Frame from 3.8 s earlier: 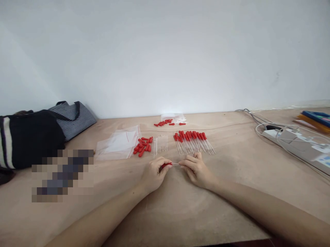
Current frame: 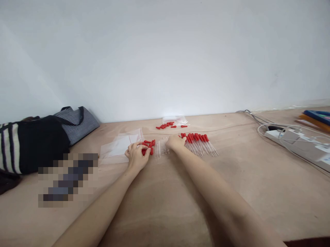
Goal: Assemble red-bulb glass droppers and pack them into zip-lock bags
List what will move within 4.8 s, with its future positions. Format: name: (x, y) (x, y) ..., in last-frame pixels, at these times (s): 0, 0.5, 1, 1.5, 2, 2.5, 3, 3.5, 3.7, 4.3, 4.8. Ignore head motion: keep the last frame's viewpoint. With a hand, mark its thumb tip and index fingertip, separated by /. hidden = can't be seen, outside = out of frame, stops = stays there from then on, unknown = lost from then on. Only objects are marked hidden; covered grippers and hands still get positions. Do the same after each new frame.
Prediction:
red rubber bulb: (144, 152) (174, 169) (171, 164) (172, 165) (171, 168) (174, 171) (174, 168) (172, 157) (179, 140) (175, 139) (175, 139)
clear glass dropper tube: hidden (189, 150) (183, 163) (182, 165) (182, 168) (183, 169) (183, 167) (182, 161) (184, 147) hidden hidden
left hand: (149, 148)/(148, 150) (171, 169)/(172, 170) (173, 166)/(175, 166) (174, 166)/(175, 166) (174, 168)/(175, 169) (177, 171)/(177, 173) (178, 169)/(178, 168) (172, 165)/(170, 153) (159, 159)/(157, 147) (151, 153)/(149, 151) (150, 150)/(149, 151)

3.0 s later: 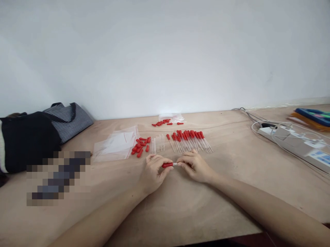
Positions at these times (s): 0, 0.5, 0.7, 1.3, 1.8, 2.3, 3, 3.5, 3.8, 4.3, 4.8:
red rubber bulb: (168, 165) (167, 154) (174, 137) (170, 137) stops
clear glass dropper tube: (177, 164) (177, 158) (179, 144) hidden hidden hidden hidden hidden hidden hidden hidden
red rubber bulb: hidden hidden hidden (140, 152) (140, 150) (168, 168) (167, 160) (166, 160) (165, 161) (165, 166) (167, 169)
clear glass dropper tube: hidden hidden hidden hidden hidden (178, 142) (178, 159) (177, 159) (177, 160) (176, 164) (178, 167)
left hand: (172, 166)/(172, 165) (166, 162)/(165, 150) (154, 157)/(152, 144) (146, 150)/(144, 149) (145, 147)/(144, 149) (164, 169)/(166, 168) (168, 162)/(170, 162) (168, 162)/(169, 162) (168, 162)/(170, 161) (169, 166)/(170, 164) (173, 169)/(174, 168)
right hand: (179, 164)/(177, 167) (182, 160)/(182, 162) (178, 144)/(180, 150) (172, 139)/(175, 141) (164, 143)/(164, 142) (181, 144)/(181, 147) (187, 161)/(178, 158) (184, 162)/(176, 160) (184, 164)/(175, 161) (184, 165)/(174, 165) (183, 168)/(177, 171)

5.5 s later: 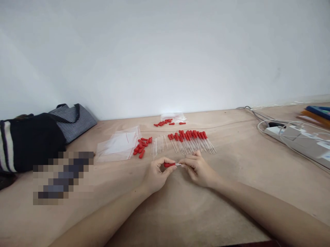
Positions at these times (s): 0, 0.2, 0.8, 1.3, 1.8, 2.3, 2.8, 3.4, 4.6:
red rubber bulb: (170, 165) (170, 166) (164, 163) (174, 136) hidden hidden hidden hidden hidden
red rubber bulb: hidden hidden hidden hidden (140, 152) (154, 155) (167, 171) (167, 164) (168, 170)
clear glass dropper tube: hidden hidden hidden hidden hidden hidden (190, 155) (181, 164) (179, 169)
left hand: (175, 168)/(175, 165) (176, 169)/(175, 166) (169, 166)/(169, 163) (143, 149)/(142, 147) (146, 154)/(141, 155) (154, 156)/(154, 158) (170, 173)/(174, 169) (170, 166)/(171, 167) (173, 171)/(174, 172)
right hand: (184, 165)/(177, 167) (184, 166)/(177, 168) (181, 168)/(180, 170) (176, 141)/(179, 144) (172, 139)/(175, 141) (167, 139)/(167, 140) (198, 158)/(190, 157) (185, 165)/(180, 166) (183, 168)/(179, 170)

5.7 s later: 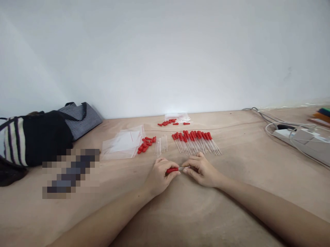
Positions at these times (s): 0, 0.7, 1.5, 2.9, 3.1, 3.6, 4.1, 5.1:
red rubber bulb: (173, 170) (173, 171) (172, 169) (185, 137) hidden hidden hidden hidden
red rubber bulb: hidden hidden hidden hidden hidden (143, 149) (158, 151) (171, 162)
clear glass dropper tube: hidden hidden hidden hidden hidden hidden (182, 147) (182, 162)
left hand: (180, 172)/(179, 170) (180, 172)/(179, 174) (179, 171)/(179, 171) (147, 147)/(146, 145) (150, 149)/(144, 145) (146, 150)/(144, 149) (157, 152)/(158, 152) (173, 164)/(176, 163)
right hand: (185, 170)/(182, 171) (186, 169)/(184, 174) (183, 169)/(181, 174) (185, 140)/(188, 145) (176, 141)/(179, 144) (167, 143)/(169, 143) (187, 150)/(184, 150) (188, 164)/(182, 164)

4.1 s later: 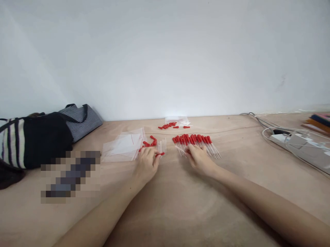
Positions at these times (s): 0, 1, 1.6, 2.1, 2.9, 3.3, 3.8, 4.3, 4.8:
red rubber bulb: (160, 154) (172, 165) (173, 171) (174, 172) (174, 173) (174, 172) (174, 167) (172, 155) (173, 142)
clear glass dropper tube: (183, 150) (183, 165) (184, 169) (185, 171) (184, 171) (184, 171) (185, 168) (180, 161) hidden
left hand: (159, 155)/(160, 155) (175, 167)/(177, 166) (177, 172)/(178, 173) (179, 173)/(179, 175) (181, 172)/(178, 176) (179, 173)/(180, 173) (176, 170)/(177, 168) (165, 163)/(164, 149) (146, 148)/(145, 145)
right hand: (188, 154)/(185, 153) (189, 167)/(183, 167) (192, 169)/(183, 170) (190, 170)/(185, 173) (185, 171)/(183, 177) (186, 170)/(182, 174) (186, 167)/(184, 172) (181, 163)/(184, 167) (173, 146)/(176, 147)

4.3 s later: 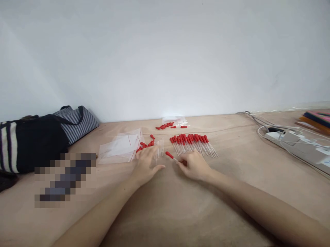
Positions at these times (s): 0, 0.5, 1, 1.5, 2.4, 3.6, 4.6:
red rubber bulb: (169, 155) (170, 142) hidden hidden hidden hidden hidden
red rubber bulb: (152, 137) (152, 137) (151, 134) (153, 139) (169, 169) (172, 174) (171, 172)
left hand: (162, 163)/(161, 149) (144, 149)/(142, 146) (151, 138)/(153, 137) (155, 141)/(155, 140) (171, 172)/(174, 170) (176, 175)/(176, 177) (174, 175)/(177, 175)
right hand: (178, 163)/(181, 167) (171, 146)/(173, 147) (159, 143)/(163, 142) unknown

